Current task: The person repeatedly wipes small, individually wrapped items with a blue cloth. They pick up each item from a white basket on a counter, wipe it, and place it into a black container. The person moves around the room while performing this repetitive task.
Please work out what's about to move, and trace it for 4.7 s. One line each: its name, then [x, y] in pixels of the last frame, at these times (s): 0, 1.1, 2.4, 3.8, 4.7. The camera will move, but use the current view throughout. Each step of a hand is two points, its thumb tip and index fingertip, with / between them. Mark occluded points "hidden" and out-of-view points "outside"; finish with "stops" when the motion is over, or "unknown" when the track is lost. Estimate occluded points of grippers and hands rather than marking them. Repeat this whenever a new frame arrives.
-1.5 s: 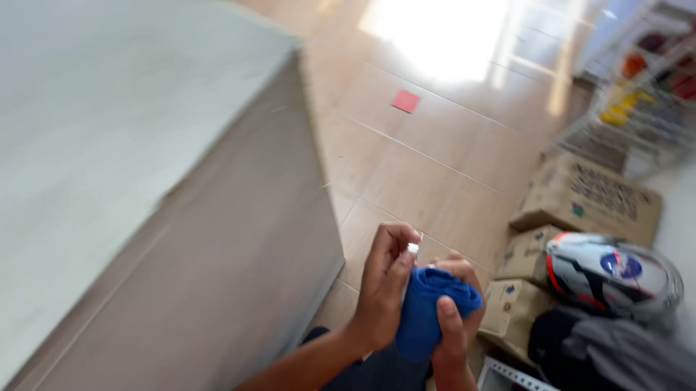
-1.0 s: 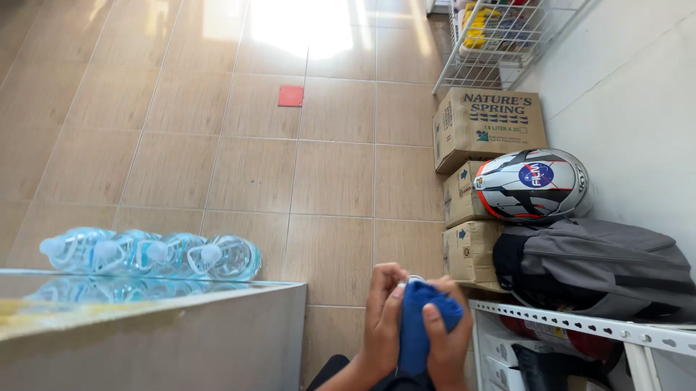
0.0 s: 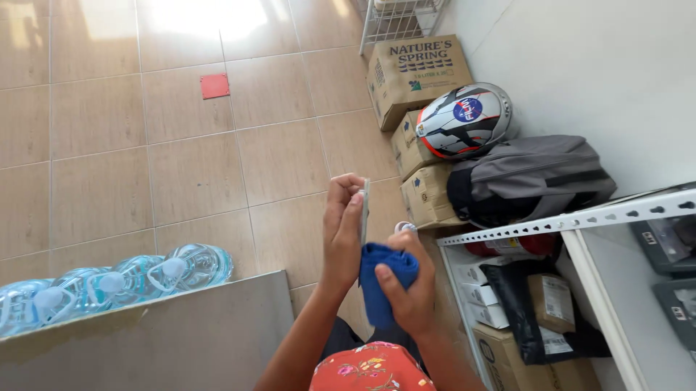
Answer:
blue cloth: [385, 279] [386, 204] outside [501, 194] [520, 261]
clear wrapped packet with pink-capped cannula: [364, 223] hidden hidden [482, 232] [571, 344]
left hand: [357, 196]/[363, 187] [357, 213]/[361, 201] outside [475, 245]/[429, 214] [601, 375]/[499, 348]
right hand: [378, 267]/[384, 254] [379, 187]/[384, 175] outside [501, 219]/[479, 188] [522, 284]/[482, 269]

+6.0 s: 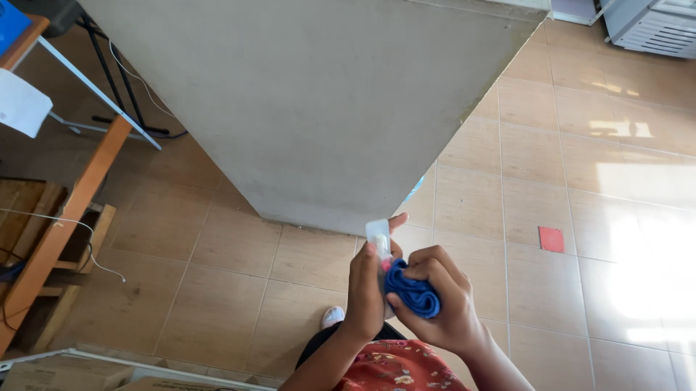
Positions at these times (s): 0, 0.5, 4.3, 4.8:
blue cloth: [411, 291] [442, 264] [357, 110] [518, 255]
clear wrapped packet with pink-capped cannula: [383, 261] [396, 210] hidden hidden
clear wrapped packet with pink-capped cannula: hidden hidden [320, 151] [494, 228]
left hand: [366, 242]/[399, 220] [378, 190]/[409, 182] [300, 184]/[309, 158] [490, 235]/[501, 229]
right hand: [392, 295]/[410, 274] [433, 283]/[437, 259] [346, 123]/[351, 98] [505, 241]/[524, 232]

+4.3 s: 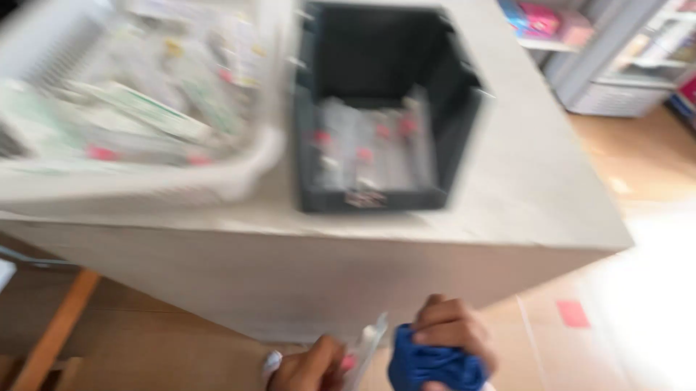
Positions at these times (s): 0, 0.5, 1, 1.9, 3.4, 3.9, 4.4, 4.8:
blue cloth: [433, 362] outside outside outside outside outside outside outside
clear wrapped packet with pink-capped cannula: [364, 353] outside outside outside outside outside outside outside
left hand: outside/[353, 365] outside outside outside outside outside outside outside
right hand: [427, 389]/[417, 335] outside outside outside outside outside outside outside

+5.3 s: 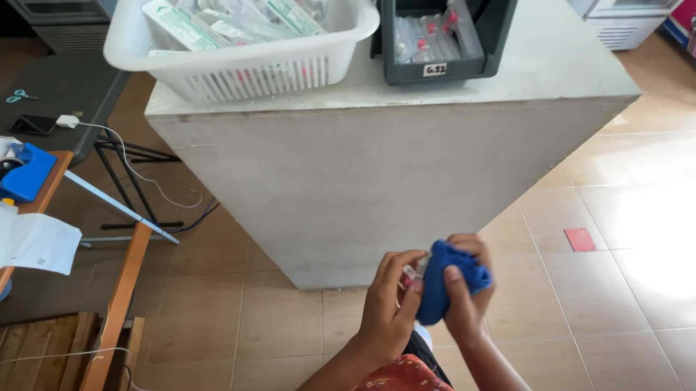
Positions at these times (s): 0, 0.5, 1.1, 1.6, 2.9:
blue cloth: [449, 280] [577, 233] [595, 239] [614, 230] [559, 252]
clear wrapped packet with pink-capped cannula: [416, 274] [550, 231] [588, 197] [600, 227] [527, 233]
left hand: [422, 284]/[423, 254] [543, 219]/[548, 204] [604, 200]/[583, 174] [625, 234]/[584, 195] [532, 230]/[522, 207]
right hand: [452, 267]/[455, 252] [586, 220]/[579, 207] [595, 229]/[590, 219] [593, 224]/[605, 216] [537, 262]/[542, 245]

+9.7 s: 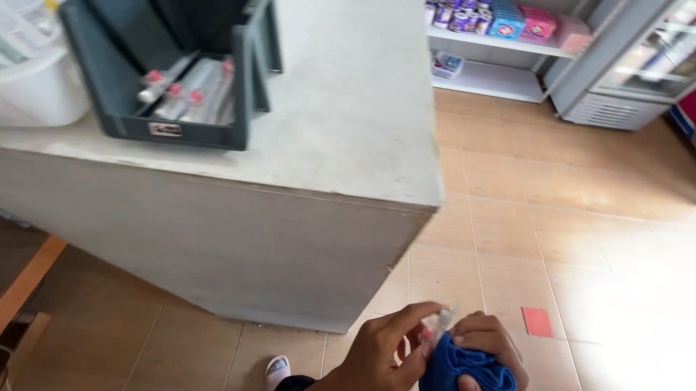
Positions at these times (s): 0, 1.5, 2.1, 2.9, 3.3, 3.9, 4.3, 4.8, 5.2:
blue cloth: [463, 368] [488, 376] [454, 362] [156, 385] outside [190, 365] [349, 354] [494, 365] [539, 349]
clear wrapped packet with pink-capped cannula: [435, 331] [473, 330] [429, 340] [125, 325] [97, 336] [172, 321] [338, 304] [505, 313] [551, 302]
left hand: [426, 347]/[436, 304] [470, 337]/[477, 316] [424, 342]/[434, 322] [121, 327]/[148, 301] [93, 329]/[125, 302] [166, 319]/[190, 297] [332, 311]/[348, 294] [499, 317]/[517, 305] [541, 302]/[555, 296]
right hand: [459, 375]/[458, 339] [477, 368]/[481, 345] [450, 349]/[453, 325] [154, 367]/[175, 340] [122, 384]/[146, 359] [181, 354]/[199, 333] [343, 339]/[356, 322] [494, 355]/[504, 344] [544, 340]/[554, 332]

